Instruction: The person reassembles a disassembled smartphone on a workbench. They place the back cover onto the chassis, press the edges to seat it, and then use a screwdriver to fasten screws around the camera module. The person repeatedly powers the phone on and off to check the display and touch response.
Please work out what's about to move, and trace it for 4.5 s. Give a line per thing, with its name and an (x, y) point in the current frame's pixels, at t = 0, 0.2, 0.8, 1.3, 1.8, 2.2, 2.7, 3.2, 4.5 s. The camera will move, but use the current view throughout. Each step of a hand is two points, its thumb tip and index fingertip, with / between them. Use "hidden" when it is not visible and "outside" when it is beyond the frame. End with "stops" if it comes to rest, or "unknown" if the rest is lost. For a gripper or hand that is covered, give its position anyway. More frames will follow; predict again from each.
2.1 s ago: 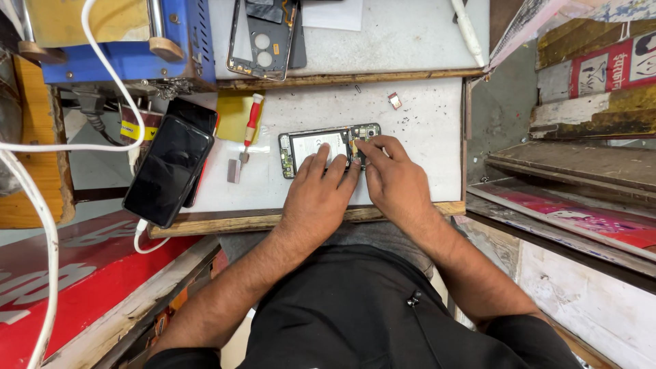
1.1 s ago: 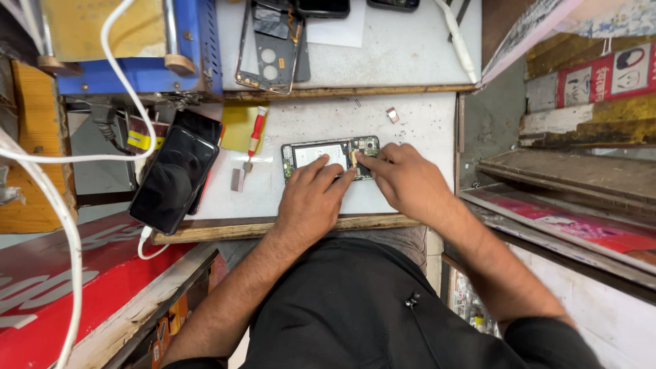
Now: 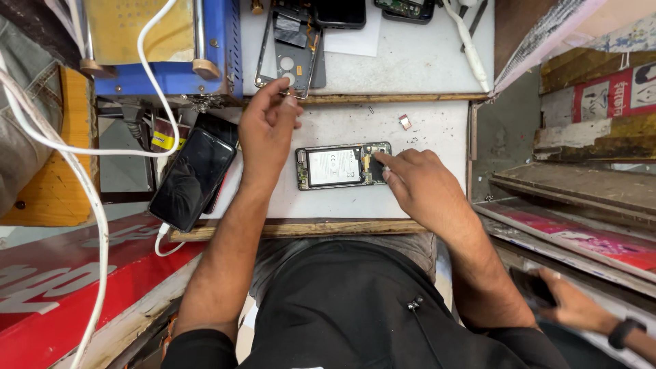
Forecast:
phone back frame with camera lenses: (289, 47) (290, 44) (263, 57) (351, 123) (353, 129) (356, 128) (348, 140) stops
left hand: (292, 96)/(287, 77) (295, 90)/(291, 78) (263, 111)/(261, 94) (298, 143)/(302, 125) (318, 147)/(317, 130) (350, 146)/(353, 135) (360, 160)/(365, 152) (353, 182)/(362, 161) (366, 158)/(371, 152)
right hand: (386, 176)/(379, 153) (404, 166)/(396, 145) (400, 159)/(395, 144) (410, 135)/(409, 108) (399, 139)/(402, 129) (398, 137)/(402, 130) (396, 145)/(398, 137) (395, 149)/(397, 140) (397, 143)/(400, 134)

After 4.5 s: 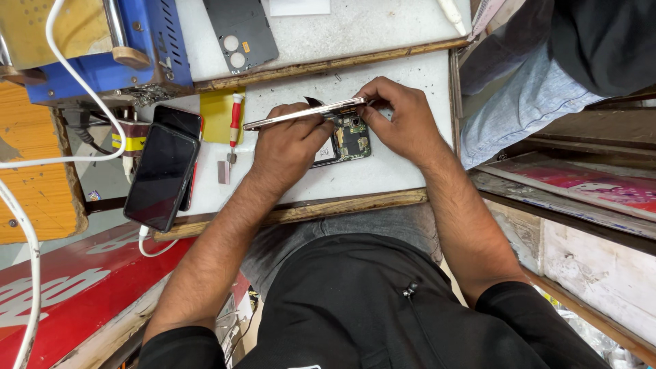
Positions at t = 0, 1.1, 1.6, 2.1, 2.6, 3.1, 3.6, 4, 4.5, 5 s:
phone back frame with camera lenses: (305, 113) (302, 111) (303, 107) (304, 105) (305, 102) (307, 102) (306, 104) (307, 104) (306, 100) (311, 133)
left hand: (324, 131)/(328, 123) (325, 137)/(329, 121) (316, 141)/(330, 120) (331, 141)/(331, 119) (333, 146)/(329, 129) (310, 160)/(324, 130) (329, 154)/(338, 137) (326, 156)/(331, 139) (254, 121)/(233, 86) (258, 159)/(256, 140)
right hand: (358, 110)/(359, 99) (357, 106)/(356, 96) (361, 105)/(359, 93) (359, 103)/(358, 93) (353, 105)/(354, 91) (352, 110)/(355, 97) (350, 108)/(353, 96) (353, 108)/(354, 97) (352, 104)/(353, 86) (371, 131)/(346, 114)

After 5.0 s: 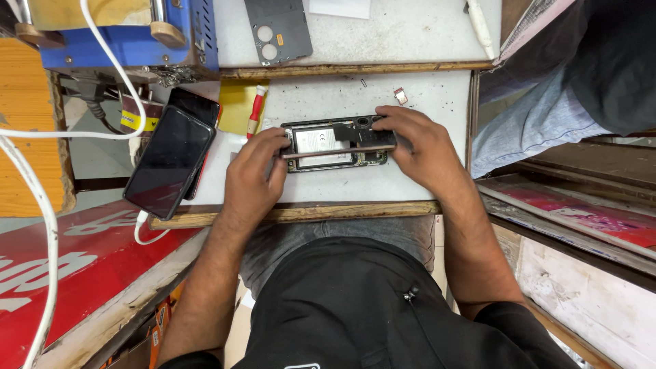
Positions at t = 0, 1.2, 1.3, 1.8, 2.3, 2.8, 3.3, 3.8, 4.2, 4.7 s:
opened smartphone: (334, 150) (334, 150) (334, 150) (334, 150) (334, 150) (334, 150) (340, 143) (338, 128) (339, 124) (332, 120)
phone back frame with camera lenses: (337, 138) (334, 148) (334, 148) (333, 148) (332, 146) (334, 145) (340, 143) (338, 125) (338, 121) (331, 118)
left hand: (281, 159)/(284, 140) (301, 183)/(300, 130) (301, 184)/(301, 131) (303, 185)/(298, 126) (302, 181)/(296, 120) (302, 182)/(297, 121) (311, 173)/(310, 124) (307, 142)/(300, 117) (305, 140)/(300, 119) (307, 135)/(307, 108)
right hand: (397, 143)/(377, 123) (380, 175)/(370, 120) (379, 175)/(372, 121) (371, 130)/(370, 116) (366, 118)/(368, 116) (380, 149)/(374, 125) (377, 168)/(371, 135) (380, 140)/(372, 111) (374, 132)/(368, 109) (365, 131)/(360, 100)

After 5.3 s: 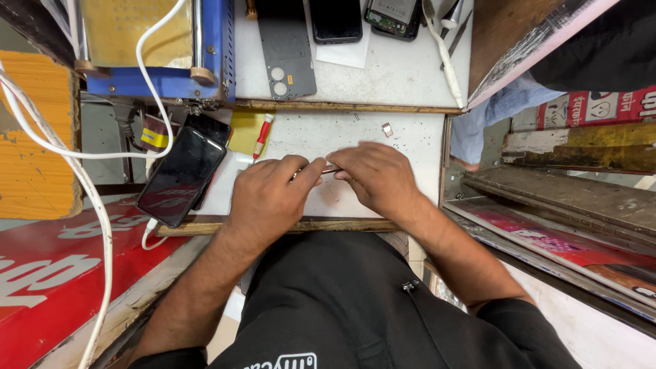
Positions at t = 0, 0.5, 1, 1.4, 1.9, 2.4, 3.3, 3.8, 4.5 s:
opened smartphone: (326, 170) (336, 174) (344, 167) (355, 157) (344, 174) (333, 170) (350, 174) (327, 170) (342, 171)
phone back frame with camera lenses: (326, 170) (337, 175) (344, 168) (355, 158) (344, 175) (332, 172) (350, 177) (326, 172) (341, 172)
left hand: (319, 181)/(319, 162) (321, 179)/(326, 164) (333, 174)/(333, 158) (342, 164)/(340, 148) (325, 184)/(331, 169) (316, 177)/(311, 165) (338, 191)/(335, 162) (327, 185)/(328, 171) (322, 200)/(327, 192)
right hand: (339, 177)/(335, 159) (342, 184)/(340, 161) (348, 176)/(349, 157) (370, 169)/(375, 153) (365, 186)/(373, 159) (353, 178)/(346, 164) (362, 181)/(363, 165) (361, 179)/(360, 168) (373, 180)/(393, 122)

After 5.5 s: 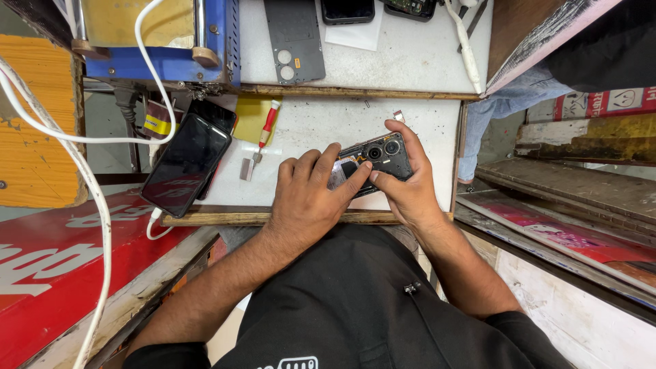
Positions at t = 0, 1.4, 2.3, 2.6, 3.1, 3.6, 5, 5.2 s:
opened smartphone: (359, 166) (356, 154) (319, 145) (324, 144) (325, 144) (317, 143) (332, 168) (332, 168)
phone back frame with camera lenses: (359, 166) (355, 155) hidden hidden hidden hidden (335, 168) (335, 168)
left hand: (353, 187)/(367, 166) (364, 194)/(362, 152) (286, 135)/(342, 139) (288, 134)/(338, 140) (288, 134)/(338, 140) (282, 143)/(329, 139) (275, 140)/(260, 119) (272, 139)/(262, 128)
right hand: (373, 175)/(386, 124) (389, 147)/(385, 103) (347, 151)/(339, 155) (359, 142)/(343, 153) (358, 142)/(340, 148) (359, 145)/(342, 148) (356, 197)/(355, 173) (351, 198)/(354, 169)

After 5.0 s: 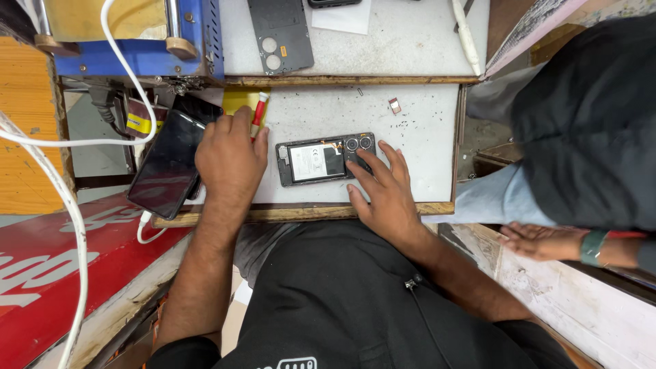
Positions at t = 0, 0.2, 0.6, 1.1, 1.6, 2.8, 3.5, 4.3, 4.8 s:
red and white screwdriver: (257, 115) (260, 116) (232, 125) (223, 144) (241, 148) (354, 106) (316, 120) (333, 132) (344, 131)
left hand: (265, 133)/(247, 112) (262, 131)/(250, 120) (244, 130)/(236, 117) (241, 146)/(230, 138) (258, 152)/(246, 145) (361, 113)/(340, 72) (325, 126)/(299, 90) (341, 137)/(334, 109) (353, 138)/(350, 115)
right hand: (352, 189)/(350, 164) (347, 190)/(349, 159) (342, 197)/(346, 159) (344, 199)/(349, 157) (352, 213)/(355, 167) (390, 173)/(386, 162) (349, 193)/(349, 161) (357, 194)/(355, 167) (417, 153)/(417, 143)

